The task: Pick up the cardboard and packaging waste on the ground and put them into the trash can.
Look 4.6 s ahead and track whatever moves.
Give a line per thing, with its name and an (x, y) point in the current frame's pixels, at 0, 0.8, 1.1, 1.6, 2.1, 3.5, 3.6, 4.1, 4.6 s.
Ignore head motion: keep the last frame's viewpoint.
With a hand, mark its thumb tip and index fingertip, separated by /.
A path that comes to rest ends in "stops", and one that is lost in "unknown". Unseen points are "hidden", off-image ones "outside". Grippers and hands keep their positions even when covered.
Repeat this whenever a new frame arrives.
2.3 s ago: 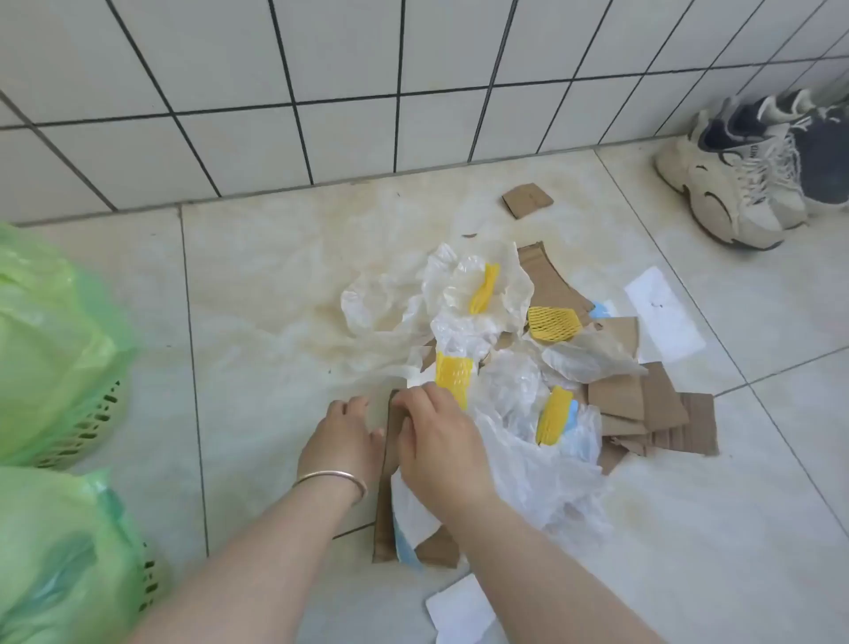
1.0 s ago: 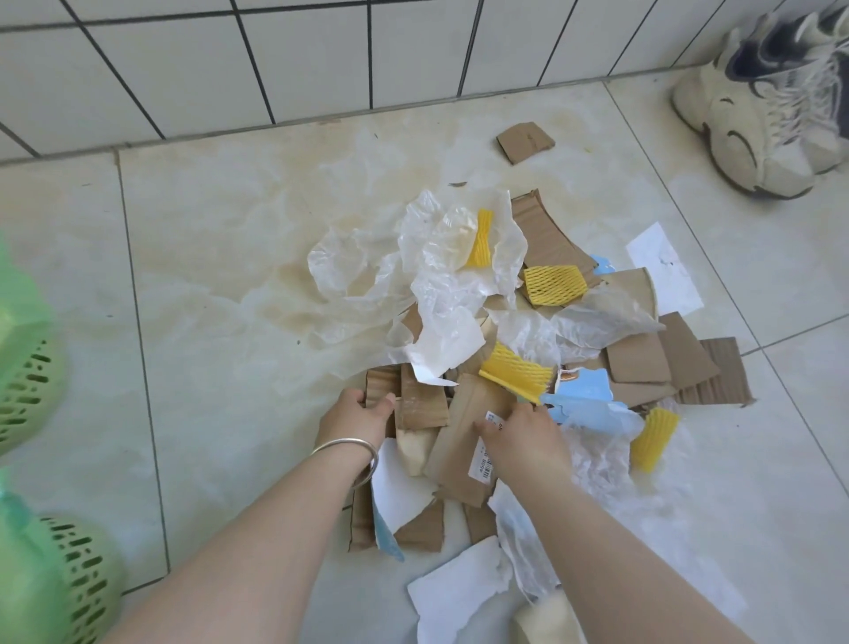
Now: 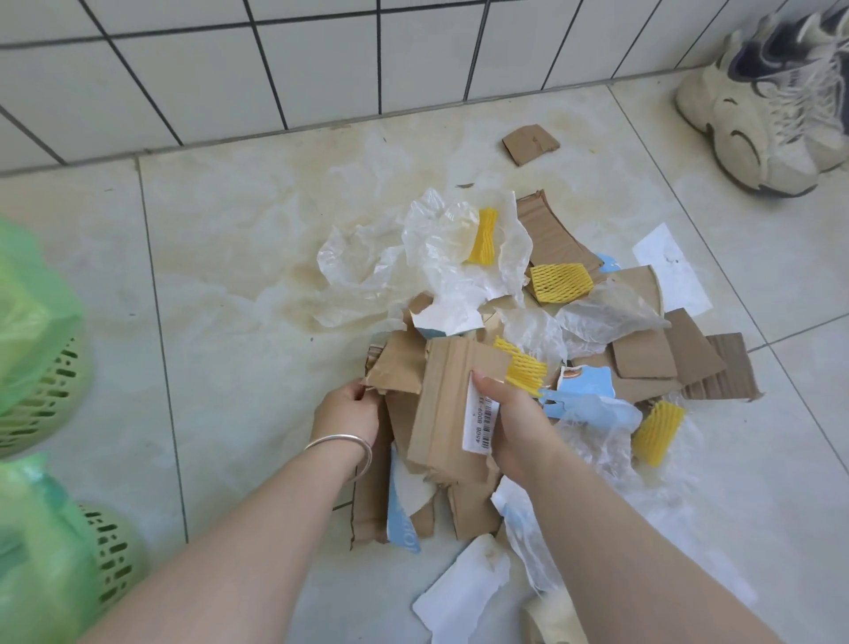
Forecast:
cardboard piece with barcode label: (454, 409) (444, 406) (466, 374) (493, 415) (414, 425) outside outside outside outside
bunch of corrugated cardboard scraps: (385, 458) (388, 483) (397, 435) (370, 418) (305, 431) outside outside outside hidden
left hand: (372, 382)/(384, 393) (395, 418)/(399, 398) (387, 390)/(387, 364) (347, 373)/(338, 357) (296, 347)/(293, 349) outside outside outside (151, 587)/(217, 517)
right hand: (467, 375)/(458, 380) (439, 365)/(434, 366) (464, 335)/(459, 331) (483, 384)/(477, 383) (400, 368)/(403, 372) outside outside outside outside/(183, 590)

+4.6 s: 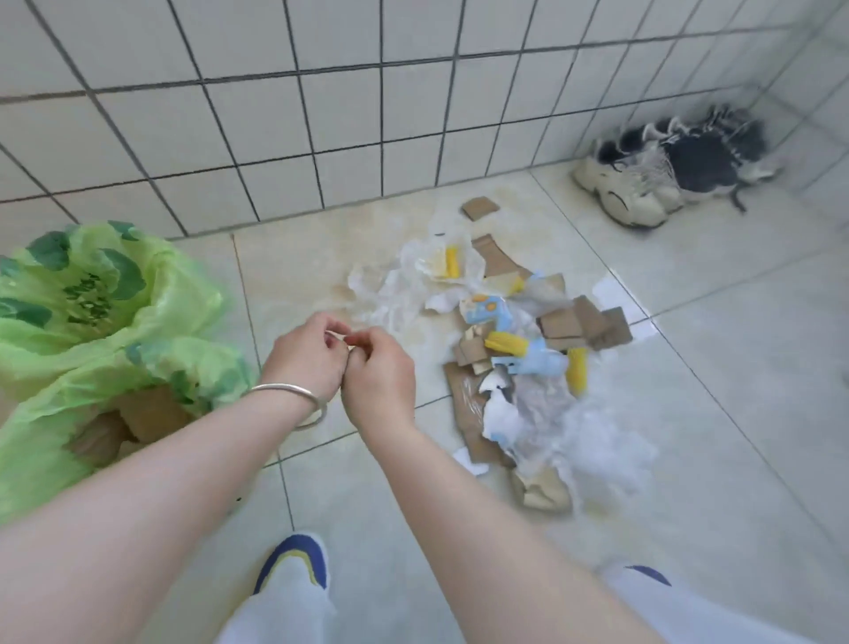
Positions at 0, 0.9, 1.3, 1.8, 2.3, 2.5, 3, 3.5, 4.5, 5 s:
long white paper scrap: (468, 461) (468, 461) (467, 485) (456, 473) (453, 436) (471, 420) (461, 408) (473, 426) (426, 342) (250, 301)
folded beige cardboard scrap: (541, 489) (541, 489) (541, 489) (484, 515) (462, 464) (489, 432) (481, 423) (488, 445) (433, 381) hidden
large taped cardboard with scraps: (475, 412) (475, 412) (475, 412) (475, 412) (475, 412) (475, 412) (475, 412) (484, 411) (452, 343) (287, 274)
left hand: (334, 337)/(348, 327) (470, 479)/(448, 447) (453, 471)/(444, 463) (444, 467)/(433, 473) (453, 440)/(445, 433) (471, 421)/(470, 419) (460, 405)/(457, 408) (472, 422)/(465, 421) (425, 342)/(416, 344) (267, 289)/(242, 282)
right hand: (361, 351)/(344, 339) (523, 471)/(559, 455) (514, 479)/(566, 481) (482, 509)/(506, 529) (473, 434)/(465, 440) (505, 407)/(489, 409) (519, 419)/(564, 433) (496, 427)/(501, 433) (463, 356)/(477, 371) (286, 288)/(301, 281)

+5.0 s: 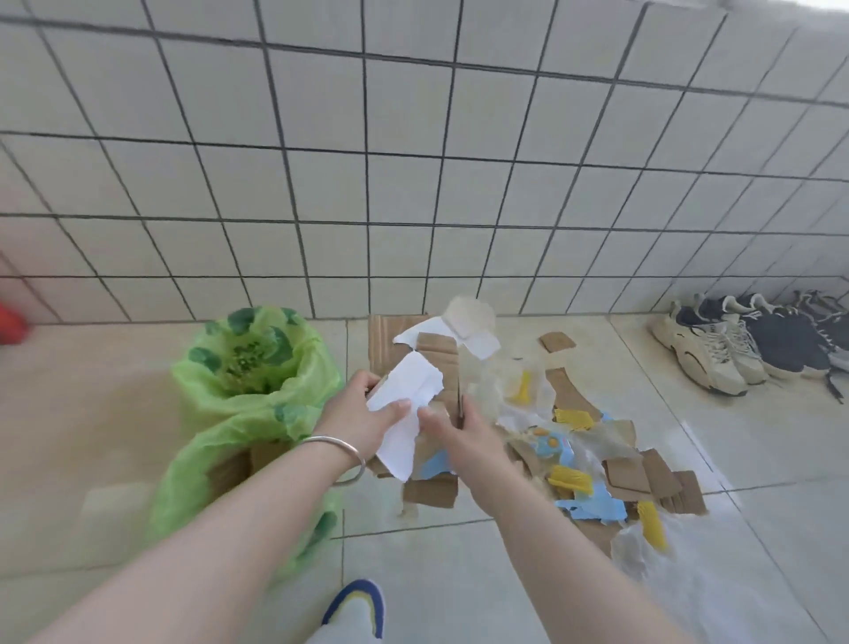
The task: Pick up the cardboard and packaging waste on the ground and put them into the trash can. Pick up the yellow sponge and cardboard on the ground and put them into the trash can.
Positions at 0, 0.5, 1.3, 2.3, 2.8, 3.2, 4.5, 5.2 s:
long white paper scrap: (403, 409) (220, 402) (257, 494) (288, 507) (310, 517) hidden hidden hidden
large taped cardboard with scraps: (418, 388) (250, 366) (266, 454) (247, 466) (247, 466) hidden hidden hidden
torn blue packaging strip: (594, 505) (594, 505) (594, 505) (594, 505) (594, 505) (594, 505) (594, 505) (574, 517)
yellow foam net: (570, 479) (570, 479) (570, 479) (570, 479) (570, 479) (570, 479) (563, 481) (604, 497)
left hand: (406, 398)/(388, 388) (235, 392)/(215, 376) (260, 501)/(239, 488) (321, 446)/(319, 430) (564, 496)/(560, 487) (583, 525)/(583, 520) (524, 461)/(518, 465) (536, 468)/(532, 457)
right hand: (423, 402)/(431, 397) (248, 397)/(268, 388) (271, 498)/(276, 494) (327, 439)/(333, 435) (575, 499)/(564, 496) (595, 526)/(587, 526) (559, 488)/(587, 495) (595, 506)/(615, 499)

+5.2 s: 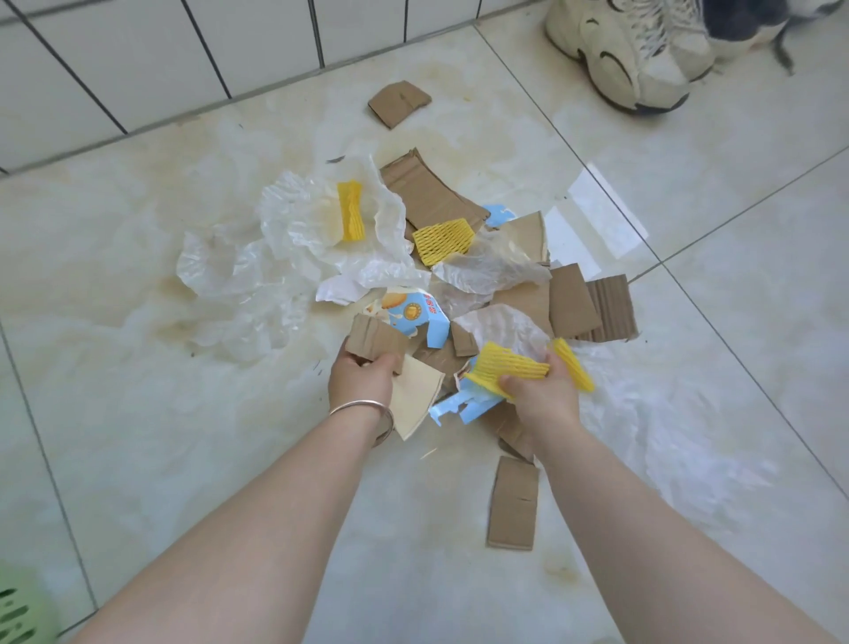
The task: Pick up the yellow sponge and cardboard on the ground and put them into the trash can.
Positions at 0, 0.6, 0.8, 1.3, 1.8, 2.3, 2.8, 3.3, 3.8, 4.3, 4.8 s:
torn blue packaging strip: (471, 397) (489, 409) (487, 418) (489, 418) (465, 454) (442, 441) (430, 427) (435, 452) (415, 449) (187, 489) hidden
brown and cream cardboard scraps: (395, 372) (432, 396) (438, 403) (391, 403) (428, 436) (408, 435) (396, 429) (405, 448) (380, 443) (115, 485) hidden
wide cardboard with narrow label: (451, 361) (451, 361) (451, 361) (451, 361) (451, 361) (491, 388) (496, 374) (510, 415) (487, 420) (183, 497) hidden
yellow foam net: (507, 368) (507, 344) (512, 318) stops
left hand: (395, 359)/(385, 342) (437, 374)/(434, 359) (441, 378)/(435, 361) (386, 376)/(372, 352) (463, 437)/(465, 414) (433, 428)/(431, 408) (420, 413)/(413, 398) (428, 440)/(426, 424) (407, 435)/(399, 414) (151, 489)/(150, 484) unknown
right hand: (497, 373)/(525, 345) (527, 334)/(522, 347) (496, 402)/(515, 366) (500, 390)/(500, 385) (453, 401)/(457, 410) (491, 410)/(540, 373) (490, 389)/(516, 388) (512, 433)/(528, 437) (479, 431)/(489, 431) (217, 477)/(210, 462) unknown

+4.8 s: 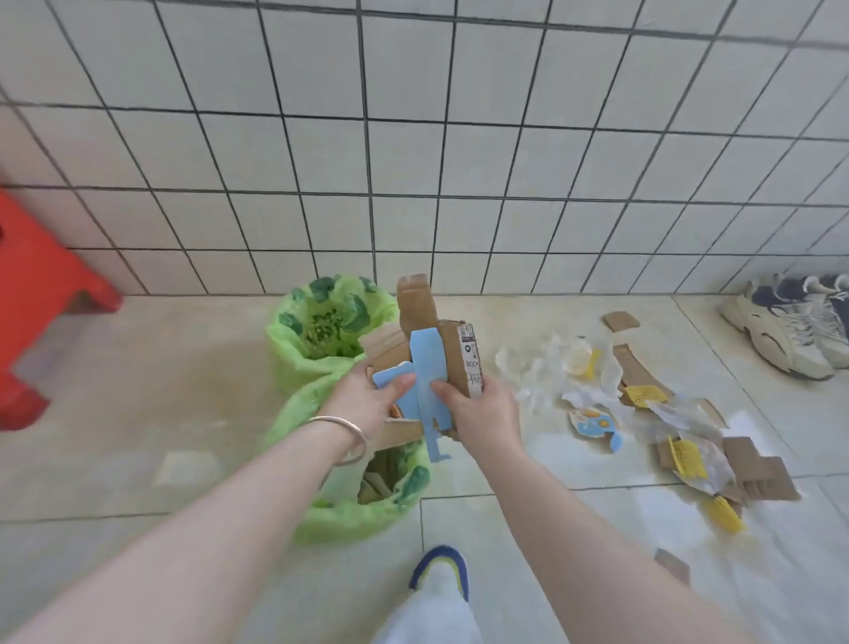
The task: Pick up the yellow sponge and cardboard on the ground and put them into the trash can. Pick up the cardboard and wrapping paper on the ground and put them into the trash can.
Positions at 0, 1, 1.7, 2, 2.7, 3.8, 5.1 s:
torn blue packaging strip: (424, 385) (363, 472) hidden hidden hidden hidden hidden
brown and cream cardboard scraps: (389, 372) (344, 446) hidden hidden hidden hidden hidden
wide cardboard with narrow label: (454, 361) (372, 417) (349, 420) (349, 420) hidden hidden hidden
small rectangular cardboard piece: (673, 567) (673, 567) (673, 567) (673, 567) (673, 567) (640, 463) (651, 457)
blue printed snack carton: (594, 425) (594, 425) (594, 425) (594, 425) (594, 425) (595, 429) (624, 450)
crumpled clear plastic wrap: (554, 369) (554, 369) (554, 369) (554, 369) (554, 369) (554, 369) (571, 360)
left hand: (413, 368)/(397, 372) (347, 463)/(339, 452) (448, 411)/(461, 398) (628, 462)/(638, 457) (626, 532)/(635, 538) (595, 416)/(581, 409) (608, 411)/(612, 405)
right hand: (431, 384)/(435, 384) (383, 456)/(385, 458) (469, 423)/(454, 411) (654, 477)/(635, 464) (677, 581)/(665, 574) (648, 447)/(640, 452) (646, 439)/(649, 439)

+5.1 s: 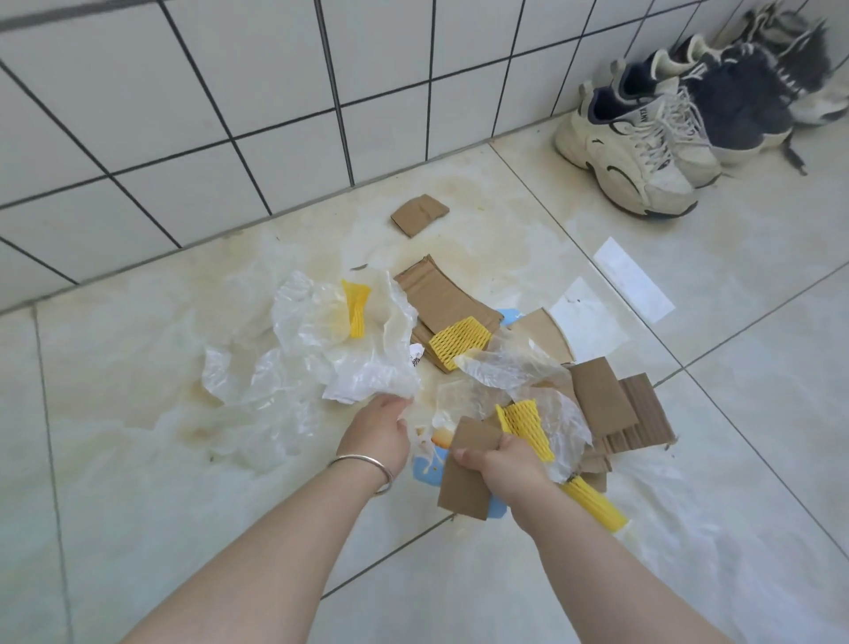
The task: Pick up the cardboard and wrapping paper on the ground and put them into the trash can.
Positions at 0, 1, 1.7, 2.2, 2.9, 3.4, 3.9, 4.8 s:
small rectangular cardboard piece: (470, 467) (453, 429) (465, 401) (453, 372) (459, 274) (453, 284) (457, 295) (457, 312)
blue printed snack carton: (438, 458) (422, 419) (432, 369) (426, 331) (446, 254) (440, 269) (442, 280) (436, 305)
small crumpled white paper: (353, 386) (394, 380) (411, 377) (441, 319) (415, 289) (414, 300) (417, 315) (436, 347)
small square cardboard scrap: (419, 215) (419, 215) (419, 215) (419, 215) (419, 215) (423, 209) (418, 224) (410, 281)
crumpled clear plastic wrap: (305, 356) (284, 326) stops
left hand: (397, 411)/(409, 387) (384, 380)/(369, 358) (409, 383)/(414, 378) (435, 339)/(437, 338) (416, 224)/(421, 234) (427, 229)/(431, 226) (406, 224)/(406, 220) (407, 277)/(408, 279)
right hand: (454, 448)/(464, 436) (440, 408)/(450, 401) (456, 379)/(457, 377) (443, 359)/(440, 346) (447, 264)/(452, 265) (444, 269)/(449, 274) (451, 279)/(454, 282) (449, 301)/(452, 302)

